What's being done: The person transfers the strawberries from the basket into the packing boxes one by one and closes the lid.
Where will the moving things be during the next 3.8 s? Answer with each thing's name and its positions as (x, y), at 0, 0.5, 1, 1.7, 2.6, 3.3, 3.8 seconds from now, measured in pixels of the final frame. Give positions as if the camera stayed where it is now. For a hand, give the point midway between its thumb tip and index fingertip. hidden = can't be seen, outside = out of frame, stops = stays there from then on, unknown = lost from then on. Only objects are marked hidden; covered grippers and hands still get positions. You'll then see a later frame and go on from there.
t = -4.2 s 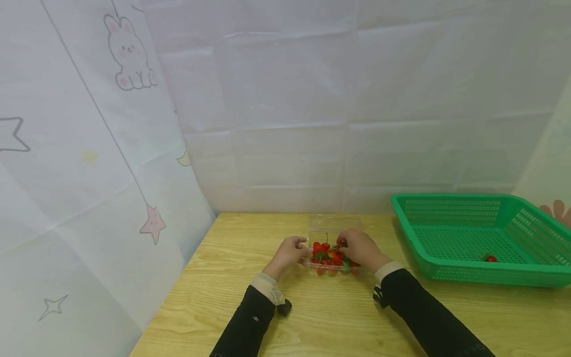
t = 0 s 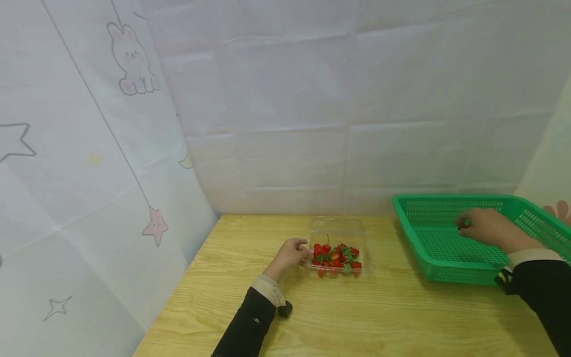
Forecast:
red strawberry with green leaves: (465, 222) (409, 212) (357, 234) (332, 249) (325, 256) stops
right hand: (463, 231) (406, 221) (356, 241) (333, 256) (330, 263) (332, 259) (372, 237)

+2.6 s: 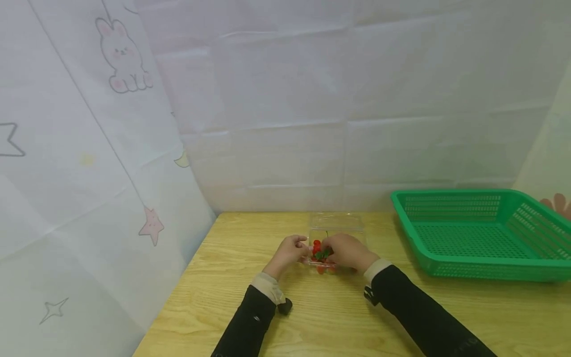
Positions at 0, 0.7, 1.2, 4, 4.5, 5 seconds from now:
right hand: (331, 260) (333, 256) (372, 233) unknown

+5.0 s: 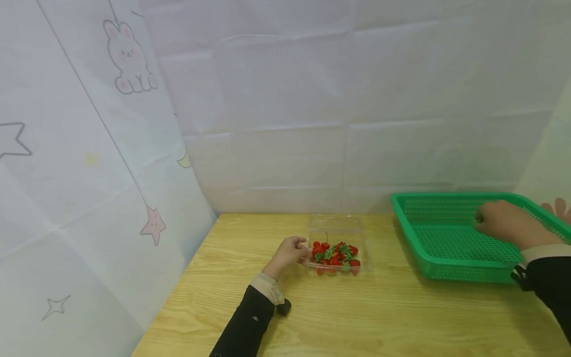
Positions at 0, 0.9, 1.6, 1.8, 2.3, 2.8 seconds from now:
red strawberry with green leaves: (479, 216) (370, 230) (350, 248) hidden hidden hidden
right hand: (481, 226) (374, 236) (363, 255) (364, 257) (361, 261) (361, 263)

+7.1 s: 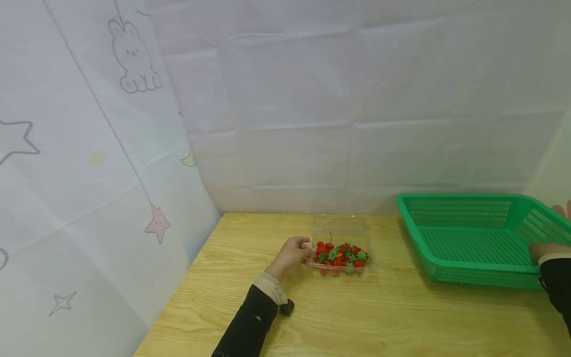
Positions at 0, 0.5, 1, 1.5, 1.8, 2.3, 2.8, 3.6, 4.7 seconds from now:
red strawberry with green leaves: hidden hidden hidden (392, 226) (365, 244) (354, 249) (351, 250) (355, 253) (355, 253)

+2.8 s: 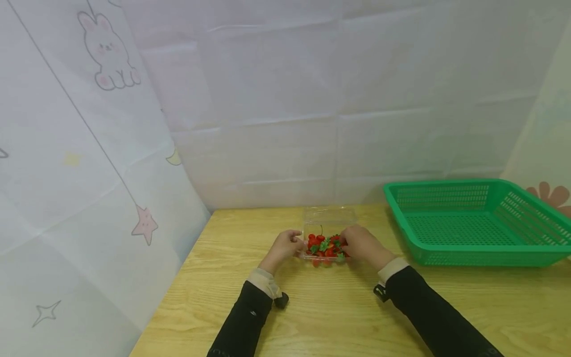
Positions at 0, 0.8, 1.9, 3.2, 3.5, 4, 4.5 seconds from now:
left hand: (311, 239) (311, 239) (305, 231) (309, 212) (307, 203) (307, 218) (308, 239)
right hand: (350, 250) (367, 237) (369, 240) (369, 239) (369, 239) (372, 233) (373, 232)

